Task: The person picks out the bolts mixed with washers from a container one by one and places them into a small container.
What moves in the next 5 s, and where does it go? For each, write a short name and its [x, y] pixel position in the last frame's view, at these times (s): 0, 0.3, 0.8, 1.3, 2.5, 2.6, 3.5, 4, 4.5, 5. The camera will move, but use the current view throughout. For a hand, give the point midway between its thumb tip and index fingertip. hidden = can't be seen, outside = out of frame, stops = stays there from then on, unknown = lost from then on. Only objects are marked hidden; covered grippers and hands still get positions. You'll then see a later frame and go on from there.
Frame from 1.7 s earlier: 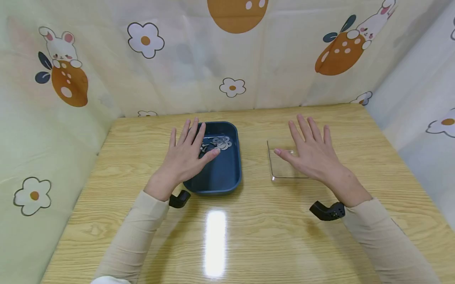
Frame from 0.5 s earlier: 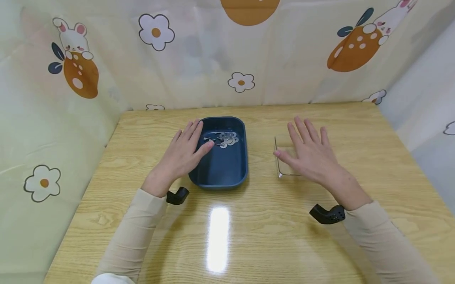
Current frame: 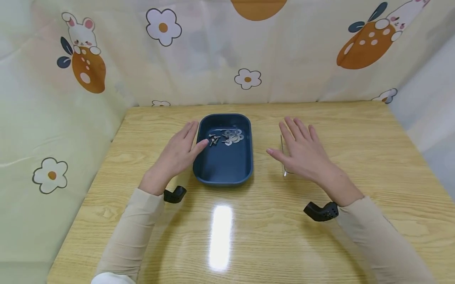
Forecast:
small silver bolt: [215, 141] [215, 141] [215, 141] [215, 141] hidden hidden hidden hidden [206, 153] [204, 152]
left hand: [211, 131] [209, 140] [212, 156] [212, 161] unknown

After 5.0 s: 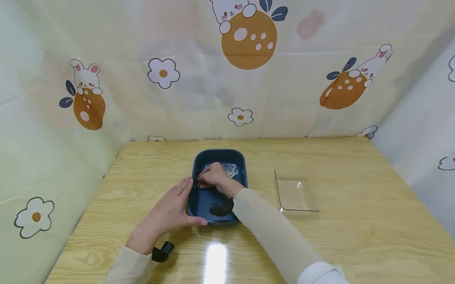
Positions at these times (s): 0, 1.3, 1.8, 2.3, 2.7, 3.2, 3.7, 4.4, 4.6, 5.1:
small silver bolt: [198, 183] [242, 169] [274, 166] [294, 172] [299, 177] [297, 183] [298, 199] stops
left hand: [209, 197] [231, 186] [254, 187] [273, 189] [286, 192] [290, 193] unknown
right hand: [208, 178] [244, 163] [270, 163] [289, 167] [294, 172] [291, 178] [291, 178] [288, 169] [282, 166] [263, 163]

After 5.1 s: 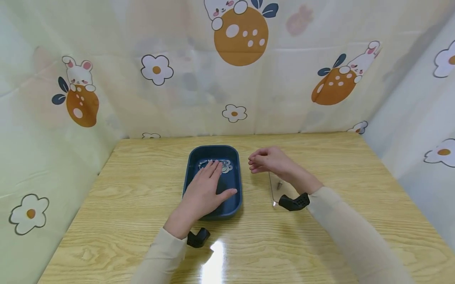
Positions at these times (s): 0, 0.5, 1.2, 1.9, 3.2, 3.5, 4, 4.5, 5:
small silver bolt: [200, 168] [200, 168] [200, 168] [200, 168] [194, 175] [195, 174] [200, 171] [208, 166] [231, 165]
left hand: [236, 175] [216, 180] unknown
right hand: [257, 159] [239, 159] [222, 163] [212, 163] [203, 168] [204, 167] [208, 165] [218, 160] [238, 159]

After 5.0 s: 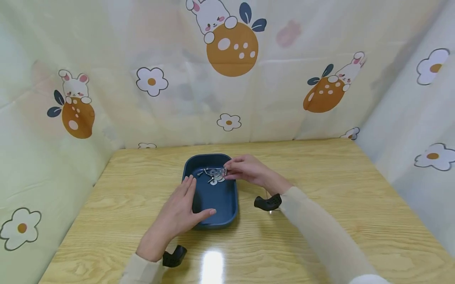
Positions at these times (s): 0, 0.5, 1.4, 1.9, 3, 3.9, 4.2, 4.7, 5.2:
small silver bolt: [225, 172] [246, 172] [276, 177] [276, 185] [268, 191] stops
right hand: [232, 166] [252, 167] [282, 171] [281, 179] [276, 177] [270, 168] [263, 165] [244, 165] [230, 166]

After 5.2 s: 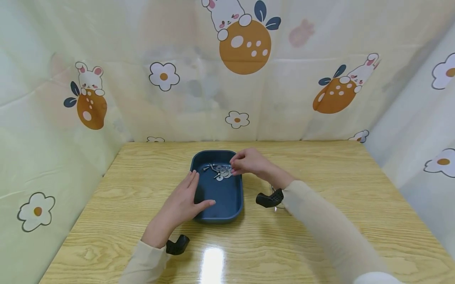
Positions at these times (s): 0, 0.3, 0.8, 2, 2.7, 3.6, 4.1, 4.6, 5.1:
small silver bolt: [217, 176] [217, 176] [217, 176] [217, 176] [197, 184] [195, 185] [200, 183] [205, 182] [211, 179]
right hand: [238, 163] [234, 165] [229, 167] [218, 172] [207, 176] [204, 178] [208, 175] [213, 176] [218, 172]

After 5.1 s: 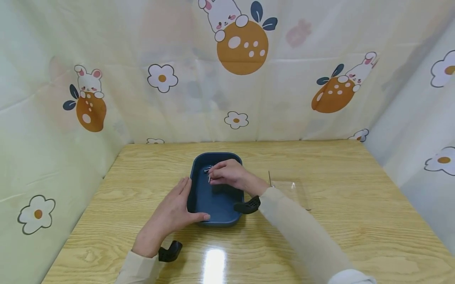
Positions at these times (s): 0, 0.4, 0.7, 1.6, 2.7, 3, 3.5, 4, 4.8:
small silver bolt: [210, 180] [218, 176] [230, 175] [269, 171] [280, 186] [279, 187] [277, 191] stops
left hand: [208, 194] [214, 193] [226, 192] [259, 191] [284, 195] stops
right hand: [217, 172] [225, 169] [237, 167] [276, 164] [285, 178] [285, 181] [283, 178] [279, 171] [262, 164]

